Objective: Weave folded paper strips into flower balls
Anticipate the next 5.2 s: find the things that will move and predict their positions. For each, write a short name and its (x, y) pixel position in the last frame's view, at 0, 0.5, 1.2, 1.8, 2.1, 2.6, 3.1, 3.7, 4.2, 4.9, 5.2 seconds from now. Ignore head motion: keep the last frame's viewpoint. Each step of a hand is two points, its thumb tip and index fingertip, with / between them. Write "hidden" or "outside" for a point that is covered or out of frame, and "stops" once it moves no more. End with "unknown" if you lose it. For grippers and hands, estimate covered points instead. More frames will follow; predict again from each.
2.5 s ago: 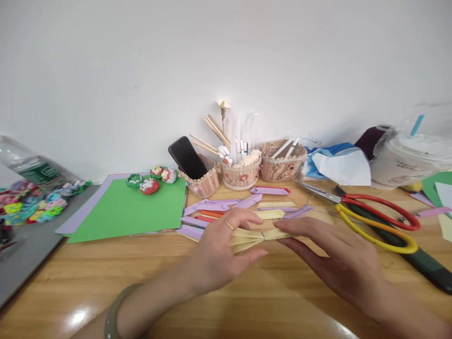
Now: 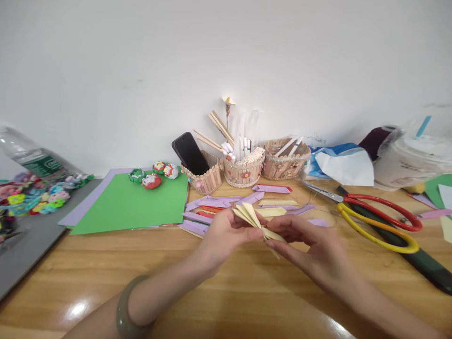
tied bundle of yellow folded paper strips: (262, 230) (259, 245) (261, 239) (268, 235) (268, 236) (278, 228) (270, 242) (267, 232) (267, 243) (269, 238) (268, 239)
left hand: (269, 228)/(262, 216) (268, 247)/(269, 227) (267, 234)/(254, 198) (267, 258)/(263, 194) (253, 231)/(252, 217) (258, 234)/(250, 225) (270, 243)/(268, 236) (265, 239)/(274, 223) (272, 247)/(283, 253) (273, 237)/(282, 246) (276, 242)/(287, 245)
right hand: (269, 238)/(264, 228) (273, 246)/(259, 226) (273, 242)/(261, 237) (277, 237)/(273, 238) (280, 237)/(274, 240) (290, 227)/(280, 226) (290, 237)/(271, 230) (282, 239)/(276, 236) (280, 245)/(277, 249) (284, 239)/(278, 243) (286, 239)/(280, 242)

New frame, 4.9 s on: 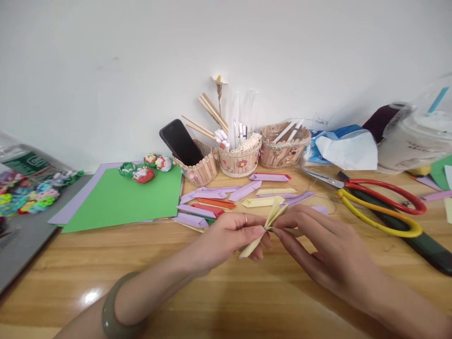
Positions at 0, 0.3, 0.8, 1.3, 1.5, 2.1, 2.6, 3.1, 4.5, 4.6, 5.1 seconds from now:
tied bundle of yellow folded paper strips: (266, 229) (264, 230) (263, 226) (263, 227) (263, 228) (264, 232) (268, 228) (255, 213) (265, 218) (267, 218) (261, 215)
left hand: (270, 228)/(279, 237) (272, 233)/(284, 236) (270, 226)/(277, 230) (269, 227)/(275, 225) (269, 225)/(272, 224) (266, 229)/(266, 231) (275, 231)/(273, 228) (262, 216)/(265, 212) (256, 211)/(246, 210) (257, 211)/(245, 213) (250, 209)/(242, 210)
right hand: (282, 229)/(275, 233) (283, 229)/(277, 233) (275, 233)/(269, 233) (256, 254)/(272, 241) (265, 242)/(269, 239) (267, 238)/(267, 238) (275, 233)/(277, 241) (278, 222)/(274, 221) (273, 204)/(276, 212) (276, 200)/(278, 209) (272, 226)/(259, 196)

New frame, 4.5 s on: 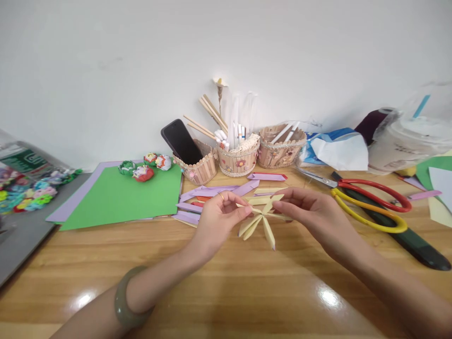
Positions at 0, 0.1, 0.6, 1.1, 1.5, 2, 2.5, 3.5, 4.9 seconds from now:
tied bundle of yellow folded paper strips: (263, 214) (265, 214) (259, 212) (256, 211) (260, 211) (261, 207) (256, 216) (250, 231) (252, 228)
left hand: (254, 207)/(245, 207) (255, 207)/(244, 209) (249, 206)/(241, 207) (268, 243)/(254, 204) (250, 230)/(261, 207) (255, 209)/(242, 197) (260, 223)/(261, 202) (254, 229)/(250, 224) (260, 227)/(257, 225)
right hand: (270, 201)/(273, 209) (274, 197)/(275, 206) (270, 221)/(257, 193) (267, 214)/(256, 193) (270, 209)/(271, 209) (273, 214)/(272, 215) (273, 210)/(270, 202) (256, 214)/(256, 215) (262, 209)/(263, 213)

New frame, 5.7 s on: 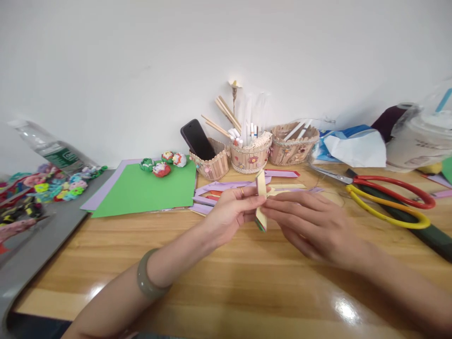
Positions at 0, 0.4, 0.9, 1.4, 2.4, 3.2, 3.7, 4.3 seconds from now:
tied bundle of yellow folded paper strips: (262, 202) (267, 202) (269, 204) (270, 206) (274, 202) (275, 206) stops
left hand: (268, 197)/(273, 193) (271, 202)/(267, 195) (273, 200)/(268, 198) (270, 201)/(265, 205) (267, 208)/(269, 205) (264, 211)/(272, 207) (270, 221)/(270, 208) (263, 206)/(271, 204)
right hand: (283, 222)/(263, 217) (286, 208)/(268, 189) (278, 222)/(264, 204) (274, 214)/(261, 208) (289, 210)/(282, 219) (282, 212)/(272, 208) (284, 212)/(277, 219) (284, 202)/(278, 181)

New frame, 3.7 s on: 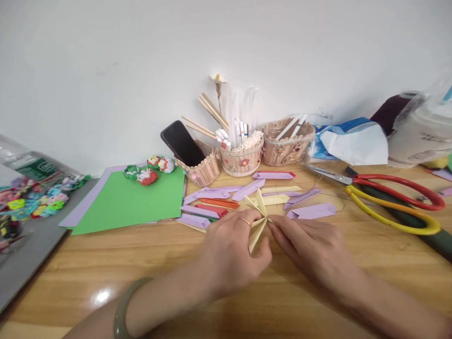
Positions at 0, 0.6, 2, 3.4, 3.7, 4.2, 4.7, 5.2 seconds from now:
tied bundle of yellow folded paper strips: (266, 219) (263, 218) (262, 230) (267, 229) (267, 232) stops
left hand: (261, 235)/(262, 219) (254, 216)/(263, 213) (260, 225)/(262, 213) (258, 232)/(266, 235) (260, 234)/(266, 238) (259, 233)/(266, 241) (258, 233)/(264, 239) (260, 236)/(262, 243)
right hand: (276, 226)/(270, 231) (276, 213)/(269, 188) (268, 221)/(259, 213) (279, 234)/(272, 233) (282, 237)/(272, 235) (282, 240)/(271, 237) (282, 241)/(270, 235) (279, 239)/(269, 239)

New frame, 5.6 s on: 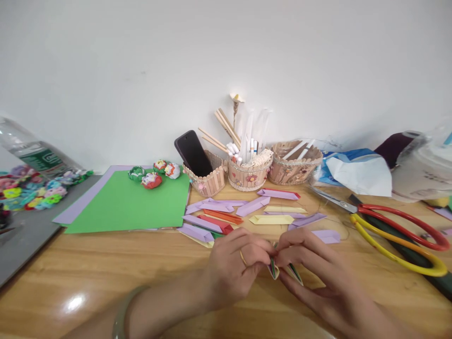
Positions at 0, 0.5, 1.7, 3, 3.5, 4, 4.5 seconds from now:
tied bundle of yellow folded paper strips: (275, 263) (279, 268) (279, 276) (269, 265) (270, 264) (271, 269) (269, 279)
left hand: (267, 257)/(274, 269) (270, 262)/(277, 273) (268, 265)/(276, 281) (276, 259)/(266, 251) (280, 262)/(265, 252) (281, 263)/(266, 254) (283, 268)/(261, 245)
right hand: (283, 263)/(277, 270) (286, 269)/(284, 280) (285, 276)/(284, 286) (280, 252)/(282, 258) (282, 255)/(285, 261) (284, 259)/(285, 265) (271, 253)/(277, 262)

